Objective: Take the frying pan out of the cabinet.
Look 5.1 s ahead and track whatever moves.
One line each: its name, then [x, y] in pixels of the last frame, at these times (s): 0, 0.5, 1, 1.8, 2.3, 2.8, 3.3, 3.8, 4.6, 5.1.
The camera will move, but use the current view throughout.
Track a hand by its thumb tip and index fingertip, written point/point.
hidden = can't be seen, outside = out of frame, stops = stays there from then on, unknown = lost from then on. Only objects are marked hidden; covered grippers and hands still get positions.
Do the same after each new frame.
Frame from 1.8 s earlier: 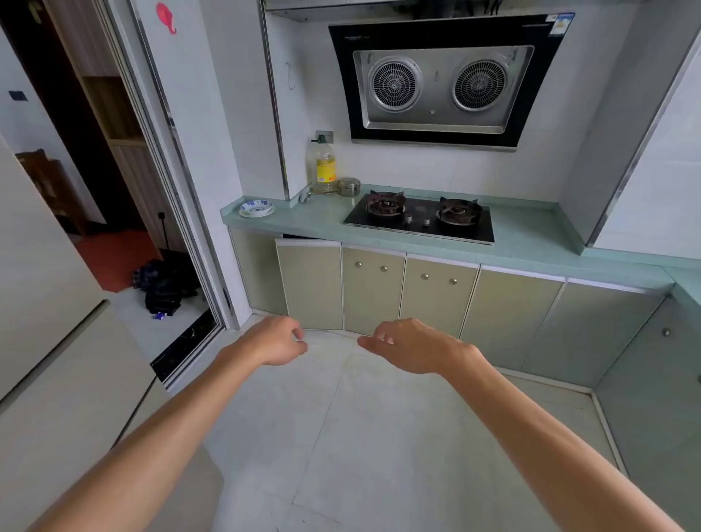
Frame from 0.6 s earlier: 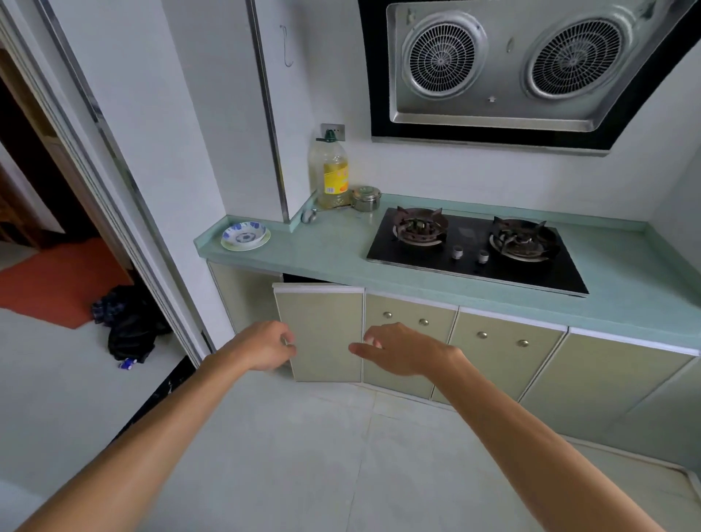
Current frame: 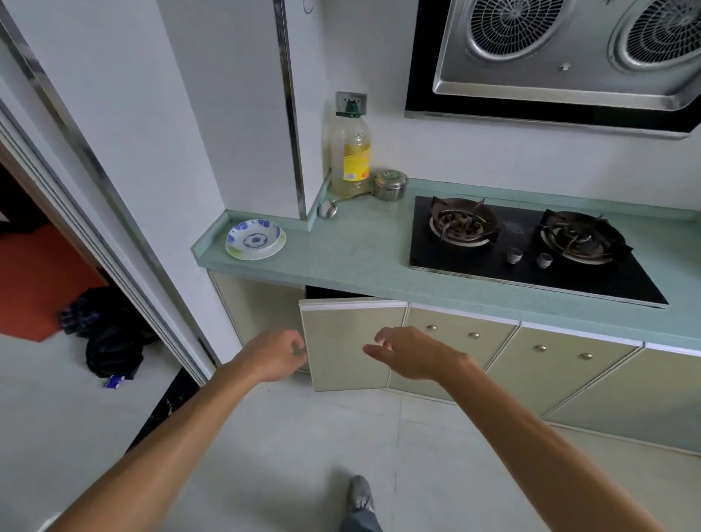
black frying pan: hidden hidden hidden [321, 316] [321, 316] [333, 307] [354, 304] [355, 303] [349, 315] [341, 325]
pale green cabinet door: [348, 346] [348, 346] [348, 346] [361, 354] [394, 377] [409, 381] [409, 372] stops
left hand: [305, 351]/[301, 346] [283, 303]/[284, 304] [293, 292]/[298, 291] [289, 328]/[308, 330] [363, 336]/[369, 337] [328, 322]/[320, 321] [359, 325]/[360, 332] [345, 322]/[347, 339] [319, 335]/[320, 335] [313, 359]/[313, 358]
right hand: [366, 344]/[377, 342] [323, 298]/[331, 296] [321, 298]/[323, 292] [323, 326]/[321, 327] [387, 378]/[389, 383] [418, 393]/[421, 391] [404, 382]/[421, 365] [343, 319]/[339, 326] [320, 355]/[319, 361] [319, 395]/[321, 406]

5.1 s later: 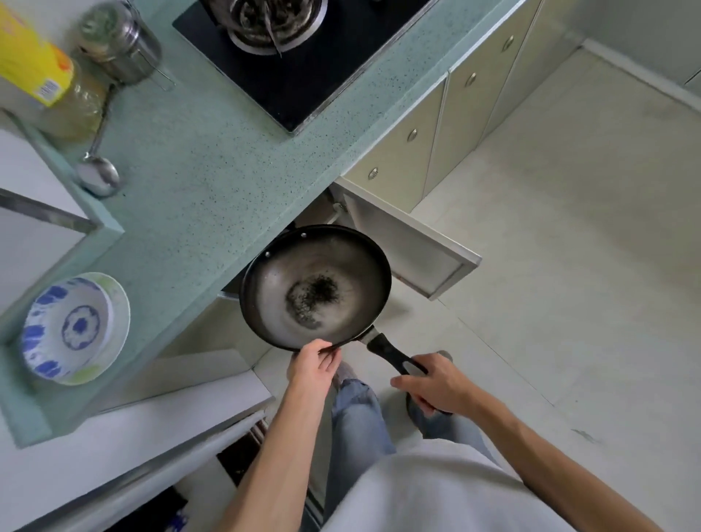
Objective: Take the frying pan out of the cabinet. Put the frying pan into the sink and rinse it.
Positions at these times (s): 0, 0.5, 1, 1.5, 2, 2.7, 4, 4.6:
black frying pan: [315, 289] [330, 337] [356, 356] [542, 254] outside outside [181, 129] [193, 142]
left hand: [331, 346]/[327, 342] [331, 387]/[308, 376] [314, 411]/[303, 363] [483, 345]/[447, 272] outside [551, 99]/[484, 116] [230, 192]/[221, 201] [227, 185]/[224, 193]
right hand: [397, 382]/[414, 389] [420, 456]/[434, 465] [473, 522]/outside [632, 468]/[660, 484] outside outside [305, 99]/[321, 97] [313, 113]/[308, 110]

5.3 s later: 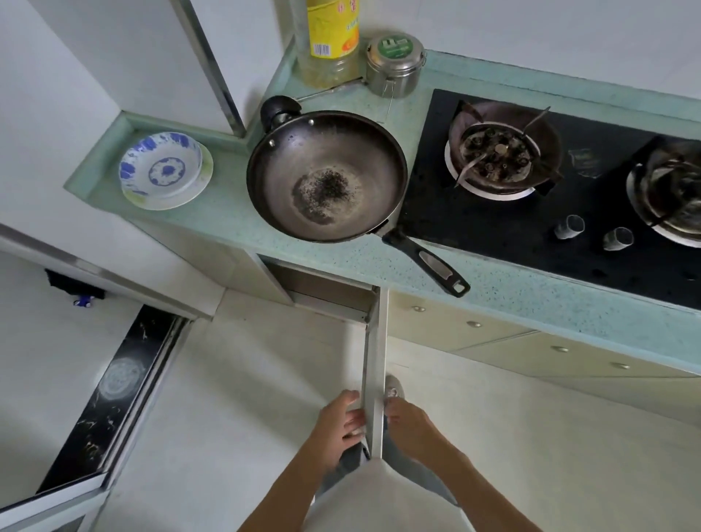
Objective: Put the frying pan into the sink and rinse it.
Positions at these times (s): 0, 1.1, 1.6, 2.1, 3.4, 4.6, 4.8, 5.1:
black frying pan: [326, 178] [326, 179] [329, 181] [329, 181] [490, 154] outside outside outside
pale green cabinet door: [376, 367] [318, 298] [321, 293] [321, 293] [321, 293] hidden hidden hidden
left hand: [361, 399]/[366, 406] [228, 264]/[257, 262] [243, 243]/[261, 260] [290, 227]/[283, 221] [412, 183]/[413, 167] outside outside outside
right hand: [390, 421]/[380, 412] [392, 263]/[406, 246] [394, 264]/[403, 271] [394, 260]/[406, 263] [506, 334]/[519, 348] outside outside outside

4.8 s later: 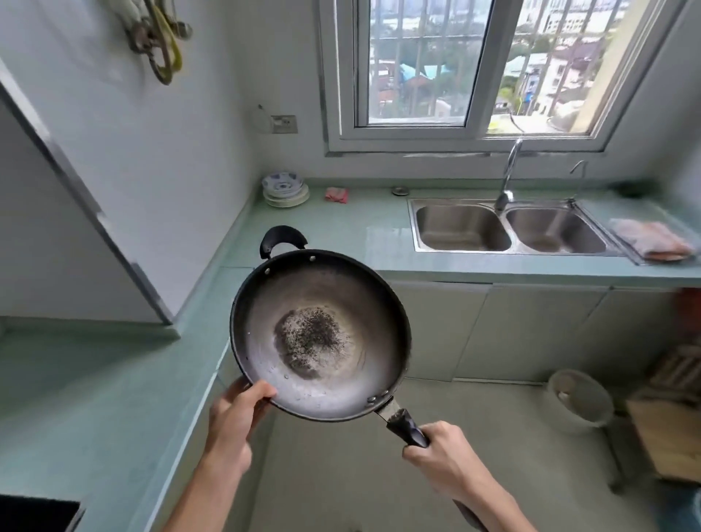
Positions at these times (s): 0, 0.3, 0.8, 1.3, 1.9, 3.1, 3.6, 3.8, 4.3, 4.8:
black frying pan: [320, 336] [364, 302] [405, 246] [440, 231] [456, 230] [463, 232] stops
chrome gooseneck faucet: [509, 172] [509, 172] [509, 172] [509, 172] [509, 172] [509, 172] [517, 171] [515, 172] [509, 173] [517, 160]
left hand: [274, 391]/[267, 376] [324, 325]/[321, 318] [392, 246]/[389, 239] [425, 226]/[424, 219] [431, 220]/[430, 215] [468, 178]/[466, 179] [534, 159]/[527, 158] [533, 161]/[526, 161] [525, 162]/[521, 160] [520, 161]/[516, 161]
right hand: [413, 454]/[432, 454] [435, 391]/[456, 391] [470, 295]/[487, 296] [489, 265]/[504, 264] [478, 251]/[488, 250] [499, 229]/[502, 238] [515, 191]/[511, 201] [518, 197]/[512, 198] [524, 195]/[516, 195] [515, 201]/[512, 204]

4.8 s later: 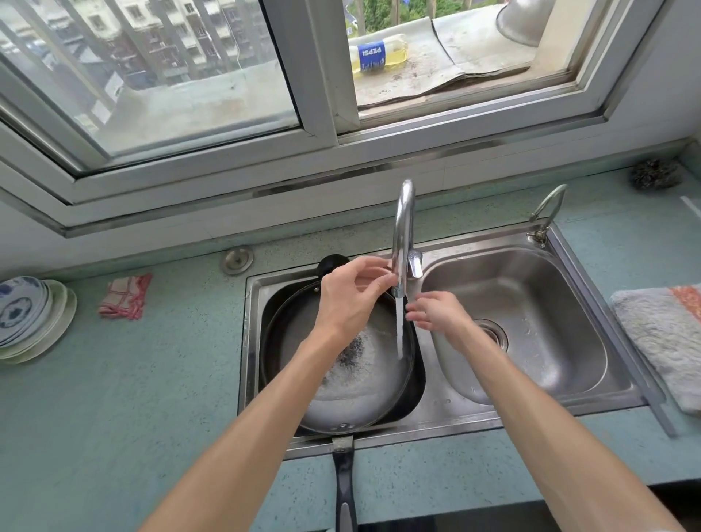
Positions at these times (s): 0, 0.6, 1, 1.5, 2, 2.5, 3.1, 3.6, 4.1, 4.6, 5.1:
left hand: [394, 275]/[389, 262] [315, 422]/[319, 416] [298, 414]/[276, 408] [297, 415]/[281, 403] [302, 416]/[289, 406] [304, 419]/[289, 403] [306, 418]/[287, 399] [303, 414]/[286, 402] [294, 402]/[285, 390] [287, 399]/[283, 378] [288, 396]/[268, 365]
right hand: [418, 306]/[417, 299] [391, 410]/[384, 406] [336, 469]/[354, 481] [327, 481]/[336, 498] [321, 479]/[323, 503] [331, 473]/[334, 491] [332, 476]/[334, 500] [333, 471]/[340, 493] [333, 473]/[337, 500] [331, 484]/[338, 504] [335, 486]/[344, 503]

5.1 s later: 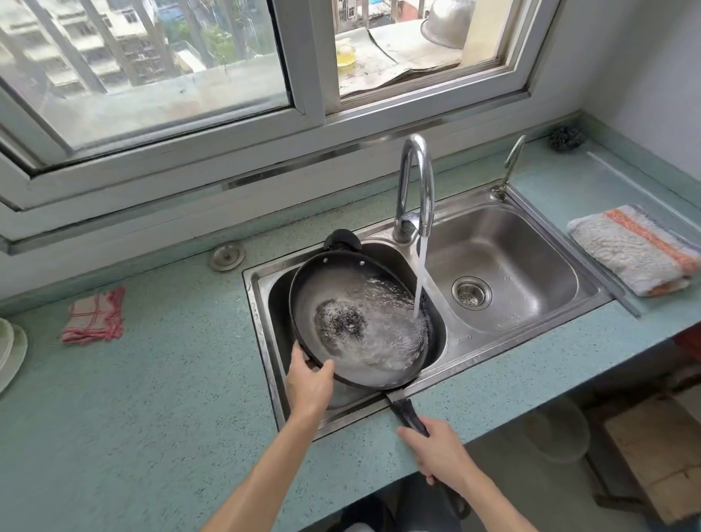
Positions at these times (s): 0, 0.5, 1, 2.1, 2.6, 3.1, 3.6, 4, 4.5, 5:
black frying pan: [358, 320] [357, 322] [364, 323] [366, 322] [368, 324] [379, 327] [391, 325] [402, 319] [398, 308] [394, 280]
left hand: [331, 362]/[296, 342] [327, 372]/[313, 363] [317, 380]/[306, 365] [332, 381]/[330, 381] [326, 385]/[323, 370] [328, 382]/[325, 365] [343, 349]/[303, 333] [365, 336]/[325, 317] [380, 326]/[322, 295] [376, 330]/[316, 299]
right hand: [399, 431]/[413, 443] [379, 435]/[389, 442] [384, 437]/[407, 450] [378, 459]/[401, 460] [397, 448]/[425, 447] [438, 449]/[468, 432] [468, 430]/[499, 425] [490, 403]/[513, 393] [479, 419]/[502, 409] [476, 380]/[495, 383]

